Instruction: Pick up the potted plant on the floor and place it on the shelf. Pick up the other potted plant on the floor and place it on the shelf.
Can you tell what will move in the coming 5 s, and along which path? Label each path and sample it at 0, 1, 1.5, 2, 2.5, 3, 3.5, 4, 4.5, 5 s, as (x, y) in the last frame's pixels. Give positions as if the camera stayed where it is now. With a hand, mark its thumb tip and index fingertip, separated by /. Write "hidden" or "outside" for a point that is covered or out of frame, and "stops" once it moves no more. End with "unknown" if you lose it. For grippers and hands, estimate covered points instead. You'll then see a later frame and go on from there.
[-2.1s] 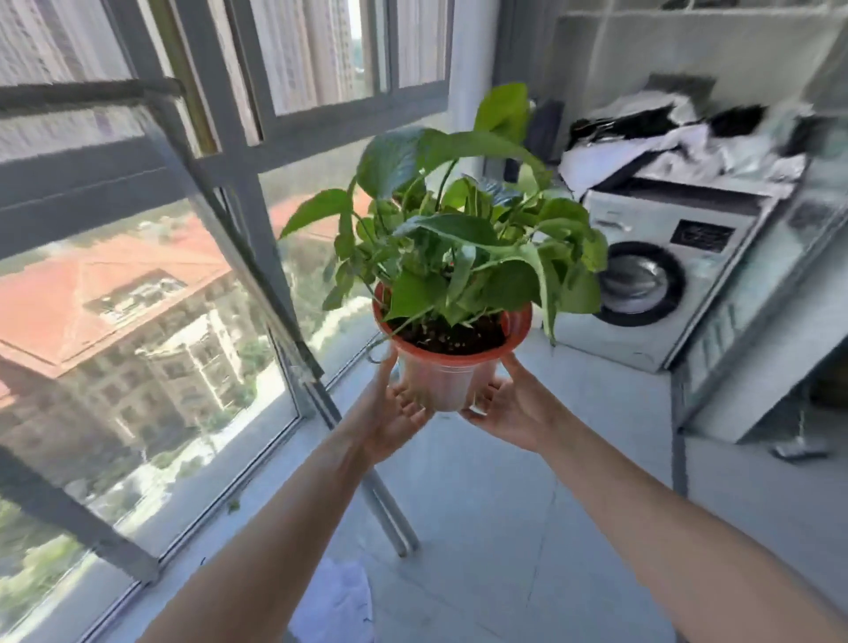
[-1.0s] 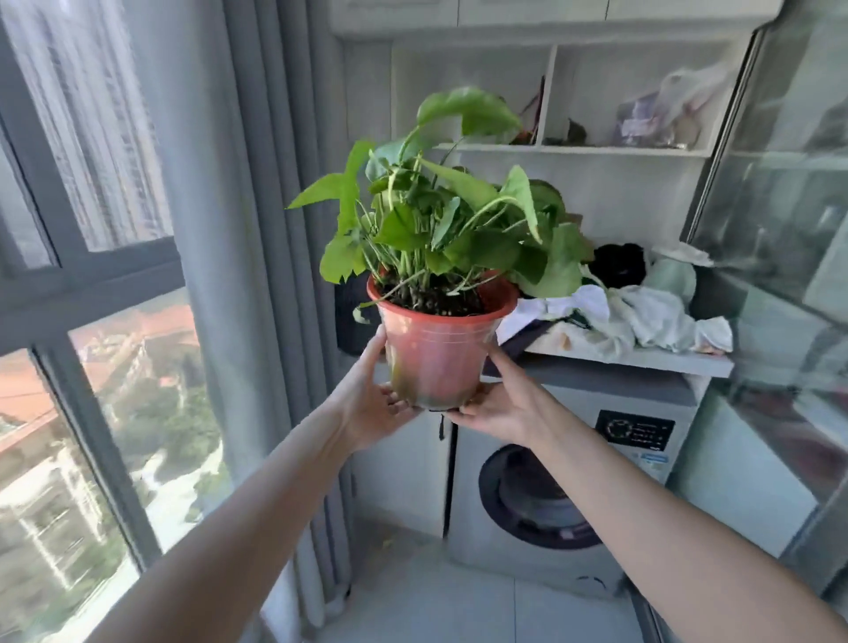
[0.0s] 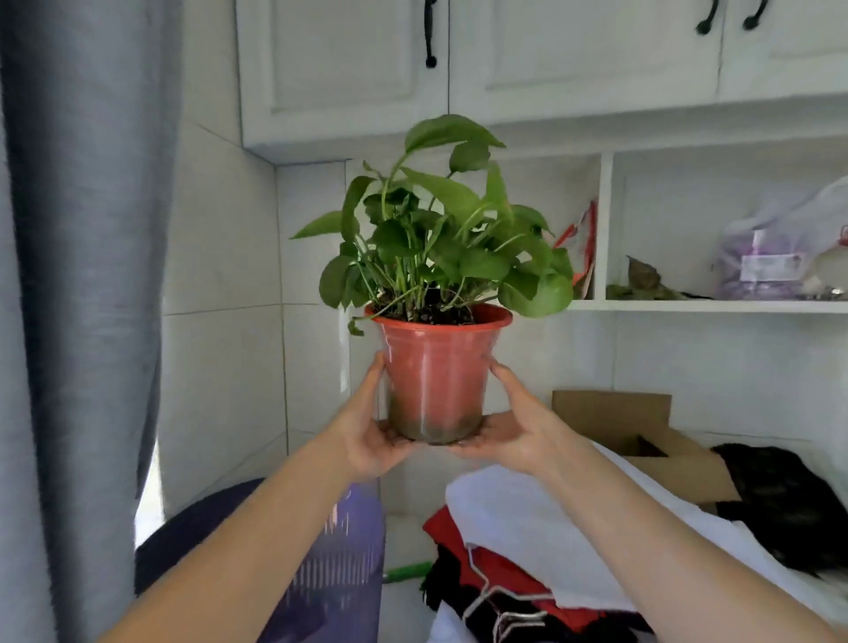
compact leafy pothos in red pot: (437, 294) (439, 214) (444, 211) (440, 215) (422, 222) (415, 225) (414, 227) (418, 223) (418, 223) hidden
left hand: (390, 350)/(427, 417) (410, 244)/(425, 291) (416, 251)/(424, 285) (413, 253)/(415, 265) (377, 246)/(404, 260) (376, 242)/(400, 256) (393, 255)/(399, 262) (370, 311)/(368, 321) (231, 516)/(224, 535) unknown
right hand: (473, 354)/(443, 415) (455, 248)/(445, 283) (452, 266)/(452, 282) (444, 268)/(468, 261) (439, 288)/(441, 266) (433, 284)/(421, 273) (431, 280)/(426, 275) (390, 310)/(394, 325) (295, 524)/(318, 533) unknown

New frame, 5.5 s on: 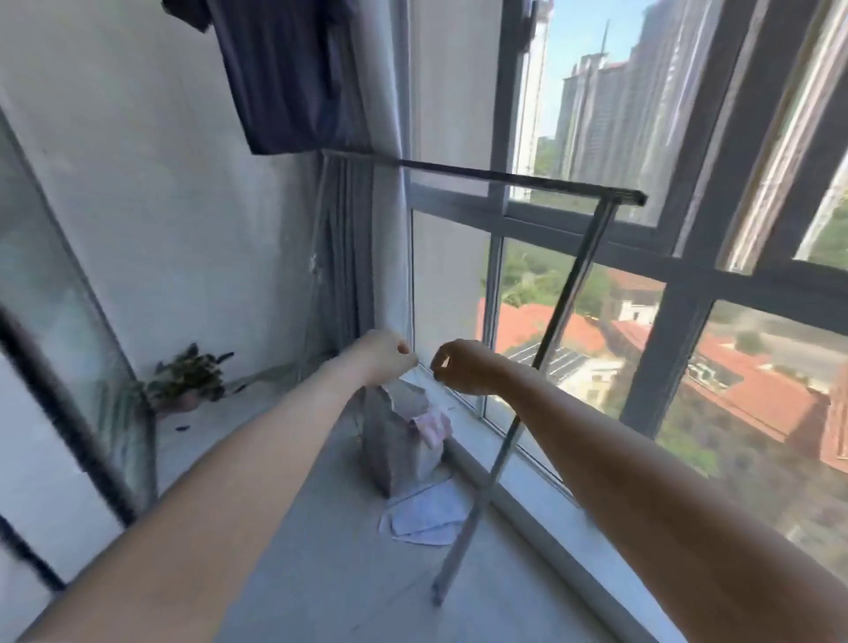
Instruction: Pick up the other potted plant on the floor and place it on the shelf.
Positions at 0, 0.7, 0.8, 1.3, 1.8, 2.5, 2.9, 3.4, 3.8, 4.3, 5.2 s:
straggly pothos with withered leaves in red pot: (188, 381) (188, 381) (188, 381) (188, 381) (188, 381) (188, 381) (188, 381) (188, 381) (170, 384) (174, 379) (170, 294)
left hand: (411, 358)/(400, 375) (198, 320)/(195, 322) (193, 315)/(192, 319) (159, 291)/(158, 293) (143, 296)/(145, 297) (170, 380)/(173, 384) (181, 413)/(184, 413) (172, 409)/(175, 409) (174, 408)/(175, 406) (176, 404)/(179, 402) (164, 315)/(171, 318)
right hand: (436, 369)/(436, 372) (238, 315)/(248, 325) (225, 308)/(233, 318) (173, 284)/(181, 291) (161, 293)/(166, 299) (186, 375)/(190, 380) (191, 400)/(191, 405) (190, 399)/(186, 403) (188, 399)/(183, 401) (191, 394)/(189, 397) (189, 308)/(183, 315)

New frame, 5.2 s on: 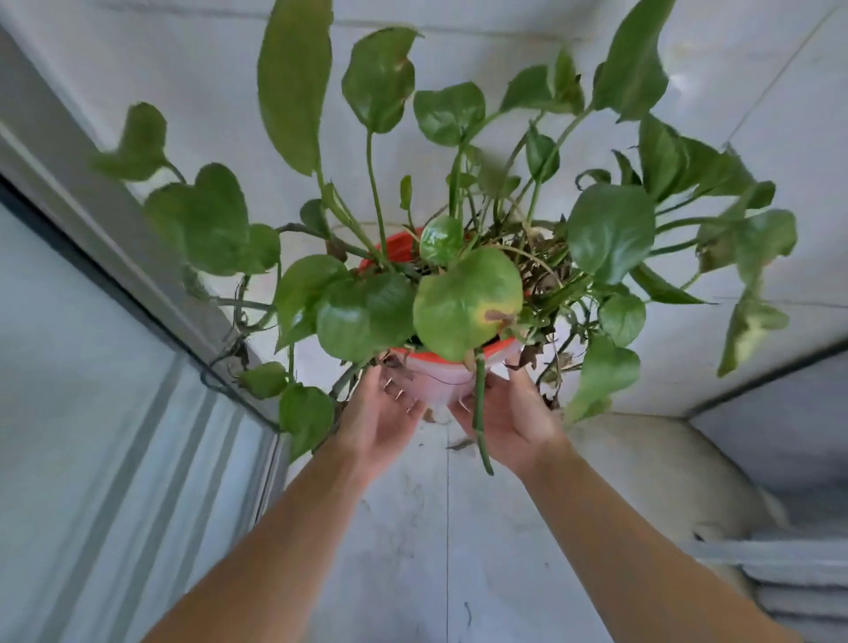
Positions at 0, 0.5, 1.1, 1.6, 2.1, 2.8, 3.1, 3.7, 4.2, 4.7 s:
left hand: (391, 350)/(412, 356) outside/(745, 63) unknown
right hand: (494, 338)/(456, 353) outside unknown

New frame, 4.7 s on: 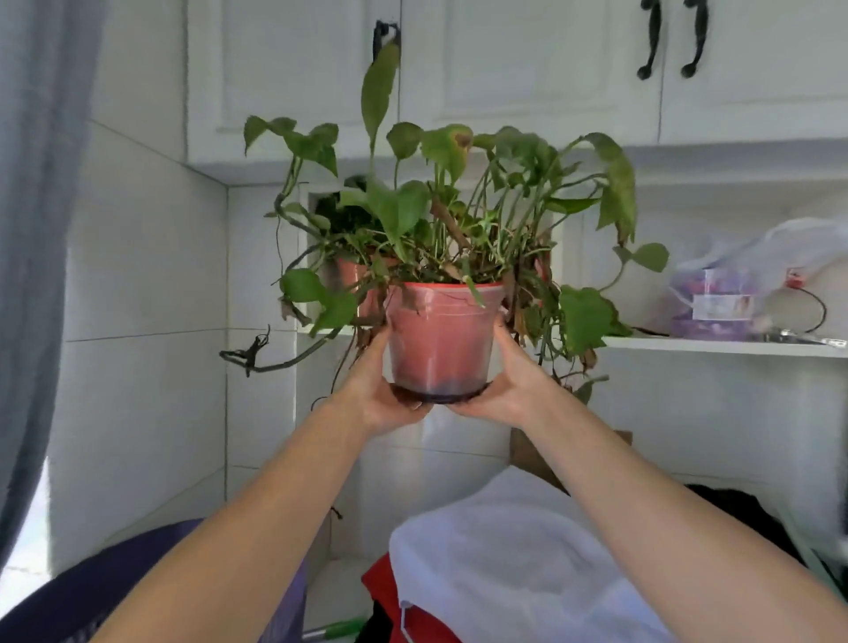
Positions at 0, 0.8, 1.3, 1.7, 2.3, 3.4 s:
straggly pothos with withered leaves in red pot: (447, 259) (428, 234) (433, 234) (440, 244) (437, 249) (437, 252)
left hand: (403, 311)/(438, 366) (405, 268)/(426, 293) (408, 267)/(423, 291) (415, 275)/(421, 295) (411, 290)/(412, 290) (436, 308)/(440, 316)
right hand: (476, 311)/(439, 357) (451, 277)/(437, 295) (456, 276)/(451, 298) (459, 281)/(463, 301) (448, 316)/(458, 294) (443, 306)/(445, 306)

